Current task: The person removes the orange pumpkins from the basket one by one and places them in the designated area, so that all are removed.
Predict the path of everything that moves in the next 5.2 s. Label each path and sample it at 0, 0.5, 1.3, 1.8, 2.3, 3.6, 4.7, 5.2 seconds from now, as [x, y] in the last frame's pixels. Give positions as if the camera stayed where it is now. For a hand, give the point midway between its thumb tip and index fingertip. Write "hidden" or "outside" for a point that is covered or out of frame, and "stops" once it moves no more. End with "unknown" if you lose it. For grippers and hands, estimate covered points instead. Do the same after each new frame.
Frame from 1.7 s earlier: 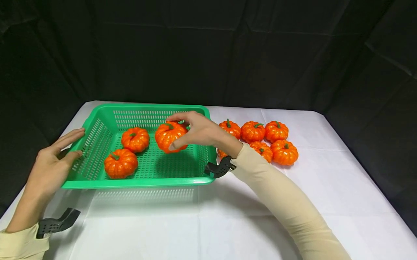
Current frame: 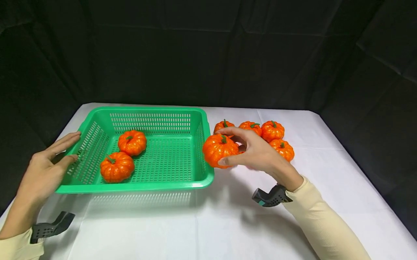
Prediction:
small orange pumpkin: [221, 151] [232, 160] [233, 177] [234, 177] [233, 176] stops
right hand: [225, 147] [235, 156] [238, 172] [240, 174] [239, 174] [193, 124] [143, 132] [143, 139]

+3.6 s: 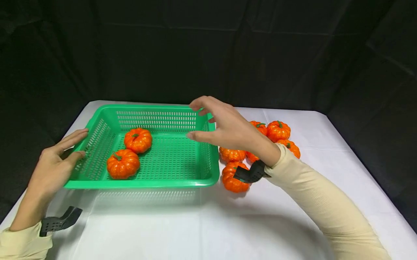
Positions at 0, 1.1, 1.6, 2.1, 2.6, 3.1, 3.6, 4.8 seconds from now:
small orange pumpkin: [138, 141] [138, 141] [137, 141] [139, 139] [142, 131] [142, 135] [147, 132] [182, 133]
right hand: [198, 123] [149, 130] [149, 137] [150, 137] [152, 129] [153, 132] [157, 130] [192, 130]

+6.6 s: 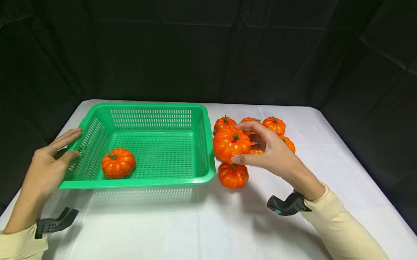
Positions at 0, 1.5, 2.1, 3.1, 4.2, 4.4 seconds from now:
small orange pumpkin: [232, 146] [256, 165] [263, 170] [262, 174] stops
right hand: [240, 143] [264, 161] [270, 166] [268, 171] [186, 129] [174, 128]

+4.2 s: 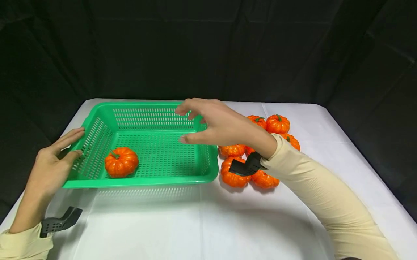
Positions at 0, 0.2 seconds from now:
right hand: [189, 128] [176, 126]

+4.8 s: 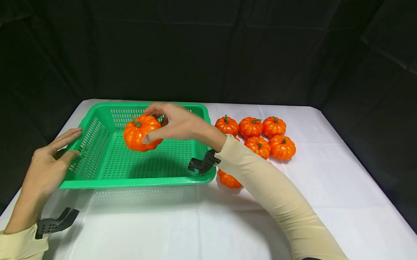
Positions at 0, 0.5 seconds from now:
small orange pumpkin: [143, 134] [154, 129]
right hand: [155, 128] [165, 125]

